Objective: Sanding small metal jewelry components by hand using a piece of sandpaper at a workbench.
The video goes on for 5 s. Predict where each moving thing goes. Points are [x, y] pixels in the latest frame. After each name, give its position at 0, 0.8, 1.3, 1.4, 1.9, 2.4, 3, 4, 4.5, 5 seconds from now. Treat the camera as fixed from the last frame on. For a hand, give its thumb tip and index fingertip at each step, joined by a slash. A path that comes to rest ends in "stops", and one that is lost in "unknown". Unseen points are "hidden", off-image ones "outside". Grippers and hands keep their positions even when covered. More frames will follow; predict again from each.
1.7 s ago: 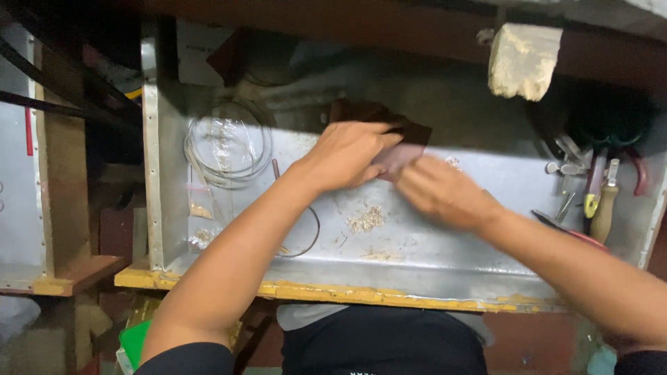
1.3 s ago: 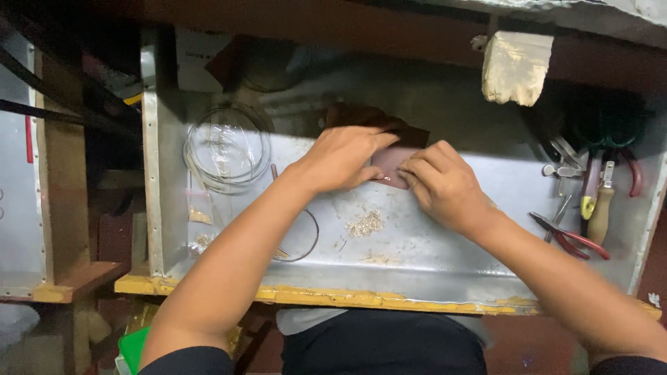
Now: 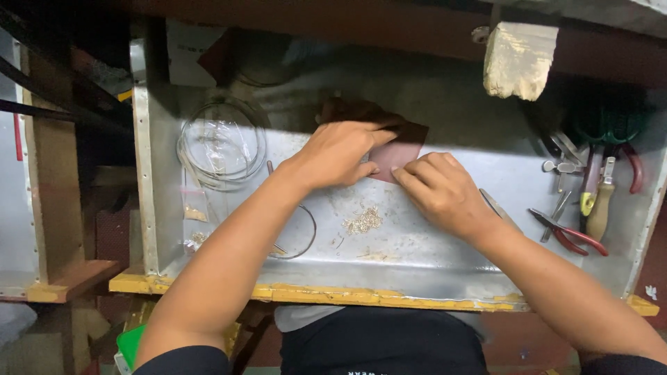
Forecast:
small silver jewelry link: [394, 169] hidden hidden hidden hidden hidden hidden [459, 175] [494, 192] [486, 174]
right hand: [402, 175]/[400, 177] [404, 172]/[411, 176] [414, 152]/[416, 157] [392, 186]/[396, 187] [402, 164]/[409, 172] [419, 149]/[424, 155] [420, 144]/[422, 148] [460, 173]/[464, 182] [497, 190]/[501, 198] [490, 177]/[505, 164]

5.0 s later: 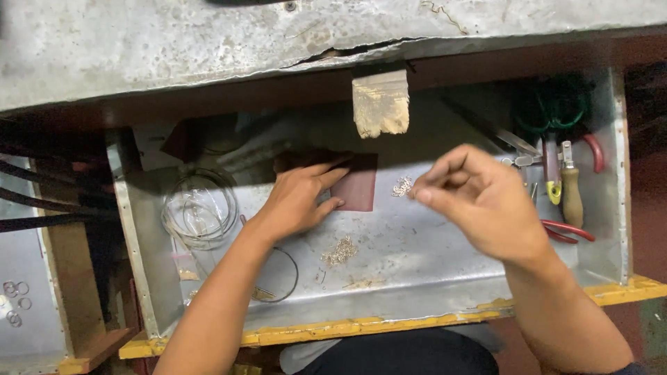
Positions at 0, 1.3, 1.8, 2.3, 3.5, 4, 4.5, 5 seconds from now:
small silver jewelry link: hidden hidden hidden [364, 189] [341, 209] hidden hidden hidden
left hand: [340, 200]/[345, 167] [336, 203]/[344, 173] [336, 203]/[342, 171] [332, 206]/[338, 175] stops
right hand: [418, 196]/[428, 182] [339, 245]/[343, 239] [338, 233]/[342, 233] [366, 184]/[367, 183] [352, 221]/[357, 216] [363, 197]/[362, 191] [374, 185]/[377, 180] [357, 228]/[359, 221]

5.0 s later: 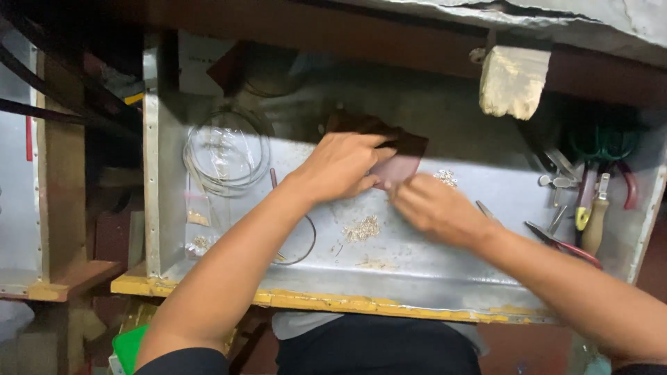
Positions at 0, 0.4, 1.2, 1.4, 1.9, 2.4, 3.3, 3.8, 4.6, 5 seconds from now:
right hand: [394, 209]/[394, 202] [417, 170]/[417, 169] [410, 176]/[411, 178] [404, 182]/[405, 181] [403, 178]/[406, 181] [409, 177]/[412, 180] [401, 196]/[404, 198] [417, 165]/[415, 164] [402, 189]/[405, 190] [414, 161]/[417, 168]

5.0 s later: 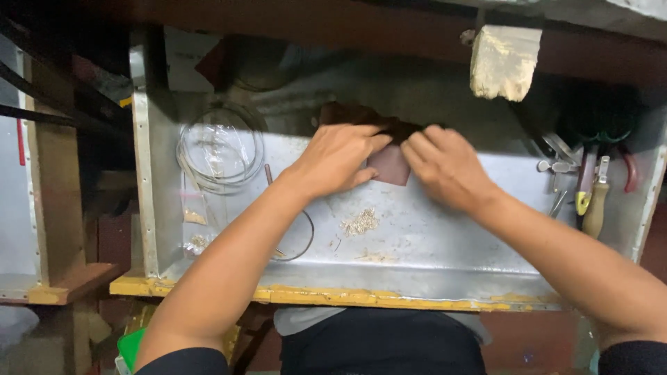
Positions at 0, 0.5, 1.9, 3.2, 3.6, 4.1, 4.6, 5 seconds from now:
right hand: [411, 152]/[414, 159] [402, 166]/[406, 166] [400, 194]/[401, 194] [406, 163]/[409, 164] [401, 187]/[402, 186] [405, 171]/[408, 168] [396, 189]/[399, 188] [408, 163]/[408, 159]

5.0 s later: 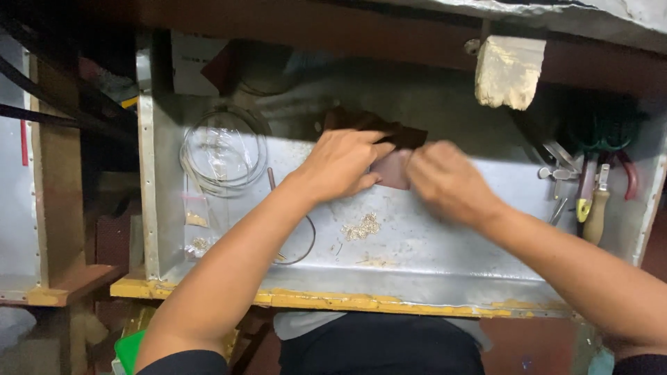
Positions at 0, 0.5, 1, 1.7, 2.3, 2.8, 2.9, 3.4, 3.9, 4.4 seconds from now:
small silver jewelry link: hidden [388, 176] hidden hidden [404, 164] [406, 156] [396, 175] hidden hidden hidden
right hand: [410, 168]/[410, 164] [390, 200]/[393, 195] [402, 181]/[405, 181] [402, 171]/[410, 171] [412, 171]/[409, 169] [409, 173]/[410, 171] [400, 194]/[402, 189] [413, 167]/[415, 163] [418, 164]/[421, 162] [397, 195]/[404, 195]

